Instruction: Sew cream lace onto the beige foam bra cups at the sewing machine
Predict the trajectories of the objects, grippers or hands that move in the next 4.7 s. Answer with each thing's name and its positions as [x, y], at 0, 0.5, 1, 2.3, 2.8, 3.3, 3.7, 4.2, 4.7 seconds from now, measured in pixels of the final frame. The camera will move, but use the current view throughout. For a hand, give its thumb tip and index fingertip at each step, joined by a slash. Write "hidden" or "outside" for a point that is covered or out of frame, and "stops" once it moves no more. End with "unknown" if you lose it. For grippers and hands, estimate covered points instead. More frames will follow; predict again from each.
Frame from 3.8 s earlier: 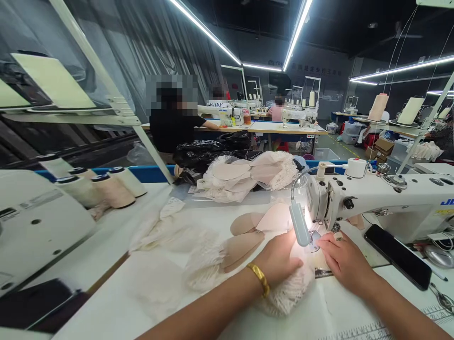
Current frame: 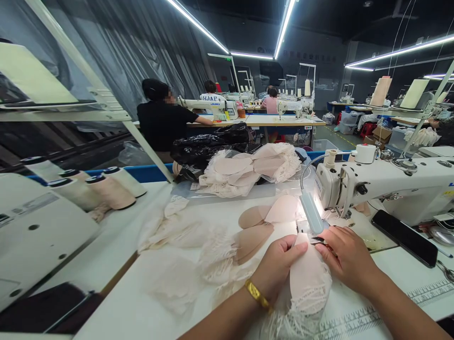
small red and black thread snips: [320, 241] [320, 241] [320, 242] [332, 240] [324, 250] [327, 244] [331, 248] [332, 238] hidden

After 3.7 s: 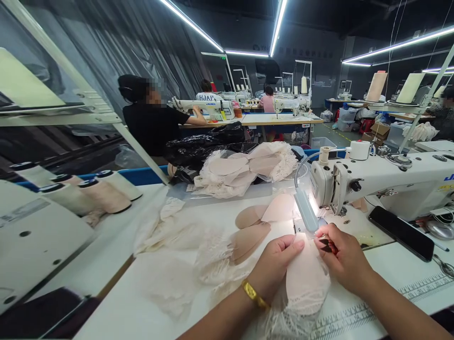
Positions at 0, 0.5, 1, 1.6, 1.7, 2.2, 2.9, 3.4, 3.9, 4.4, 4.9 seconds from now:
beige foam bra cup with cream lace: [307, 277] [308, 277] [312, 272] [312, 276] [312, 277] [311, 279] [305, 269] [306, 277] [308, 281] [307, 291] [310, 295]
small red and black thread snips: [328, 246] [329, 236] hidden hidden hidden hidden [333, 248] [324, 257] [333, 254] [328, 261] [341, 258]
left hand: [311, 240]/[304, 257] [310, 239]/[304, 255] [309, 239]/[305, 248] [310, 242]/[306, 248] [310, 242]/[305, 249] [309, 245]/[304, 248] [290, 249]/[307, 254] [295, 250]/[312, 256] [295, 253]/[312, 261] [300, 259]/[315, 270] [296, 268]/[317, 276]
right hand: [320, 242]/[318, 241] [319, 234]/[326, 244] [312, 238]/[322, 249] [311, 240]/[320, 251] [310, 241]/[318, 252] [310, 241]/[317, 252] [316, 246]/[316, 248] [318, 263]/[320, 260] [322, 250]/[326, 251] [324, 261]/[326, 265] [350, 252]/[345, 259]

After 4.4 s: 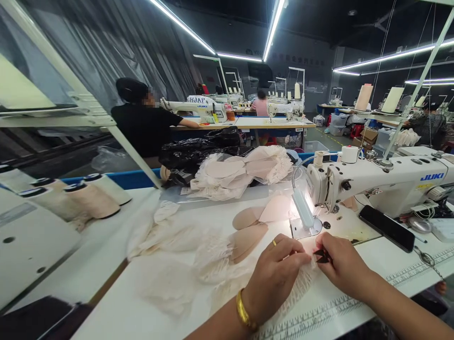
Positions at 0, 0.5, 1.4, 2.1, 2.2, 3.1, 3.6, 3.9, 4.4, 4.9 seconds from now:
beige foam bra cup with cream lace: [304, 280] [307, 283] [310, 292] [304, 292] [302, 285] [302, 283] [303, 273] stops
small red and black thread snips: [322, 255] [334, 251] [331, 259] [334, 240] [335, 236] [324, 250] [318, 258] [316, 251] [315, 251] [320, 248]
left hand: [297, 253]/[311, 262] [294, 260]/[313, 266] [299, 267]/[318, 276] [312, 259]/[309, 261] [311, 251]/[307, 263] [303, 241]/[297, 255] [301, 237]/[300, 249] [301, 238]/[301, 249] stops
right hand: [318, 256]/[321, 258] [342, 246]/[338, 252] [337, 257]/[334, 260] [316, 255]/[319, 261] [314, 243]/[317, 248] [302, 257]/[314, 264] [313, 259]/[309, 241] [310, 253]/[303, 244] [308, 252]/[301, 242] [312, 249]/[306, 239]

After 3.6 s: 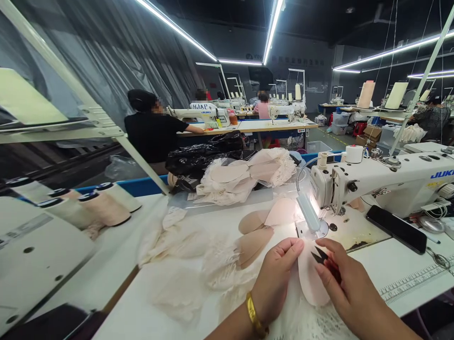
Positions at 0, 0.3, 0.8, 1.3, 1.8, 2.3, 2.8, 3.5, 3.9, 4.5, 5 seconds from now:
beige foam bra cup with cream lace: [311, 278] [310, 278] [311, 278] [314, 277] [311, 279] [311, 279] [314, 278] [314, 278] [311, 276] [318, 280] [318, 292]
small red and black thread snips: [326, 262] [324, 254] [322, 254] [327, 251] [323, 255] [322, 254] [328, 247] [329, 246] [326, 256] [339, 247] [342, 256]
left hand: [308, 241]/[307, 253] [308, 242]/[308, 252] [309, 243]/[310, 254] [309, 244]/[312, 254] [309, 243]/[312, 251] [310, 243]/[312, 252] [309, 244]/[309, 255] [309, 242]/[308, 257] [308, 241]/[308, 254] [312, 244]/[309, 258] [313, 260]/[312, 259]
right hand: [321, 263]/[316, 244] [317, 256]/[310, 246] [316, 255]/[308, 245] [320, 252]/[313, 242] [315, 255]/[307, 247] [317, 255]/[310, 245] [322, 249]/[316, 243] [323, 248]/[318, 239] [320, 258]/[314, 244] [327, 244]/[330, 254] [324, 257]/[326, 262]

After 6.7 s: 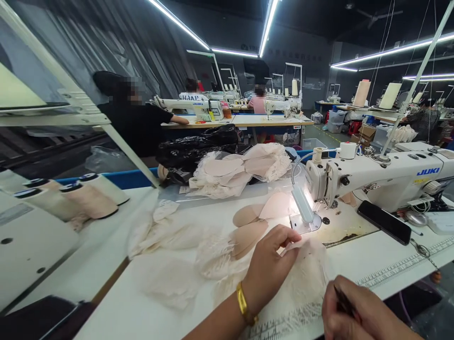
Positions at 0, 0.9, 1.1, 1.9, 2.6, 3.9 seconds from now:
small red and black thread snips: [334, 247] [330, 240] [328, 239] [318, 254] [314, 245] [322, 247]
left hand: [297, 244]/[299, 247] [313, 245]/[310, 257] [314, 247]/[309, 258] [307, 237]/[305, 250] [306, 240]/[304, 247] [306, 239]/[305, 245]

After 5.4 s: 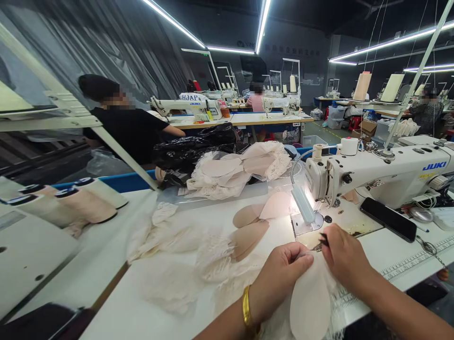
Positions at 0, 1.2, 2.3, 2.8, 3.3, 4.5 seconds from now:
beige foam bra cup with cream lace: [310, 298] [309, 282] [318, 296] [319, 295] [318, 295] [309, 291]
small red and black thread snips: [324, 240] [315, 246] [328, 256] [326, 246] [345, 262] [366, 286]
left hand: [317, 257]/[309, 269] [310, 242]/[304, 252] [307, 263]/[319, 266] [307, 262]/[318, 265] [307, 265]/[318, 270] [305, 259]/[314, 264]
right hand: [326, 243]/[322, 245] [315, 251]/[304, 242] [330, 266]/[320, 249] [332, 265]/[311, 255] [344, 268]/[333, 253] [354, 293]/[339, 291]

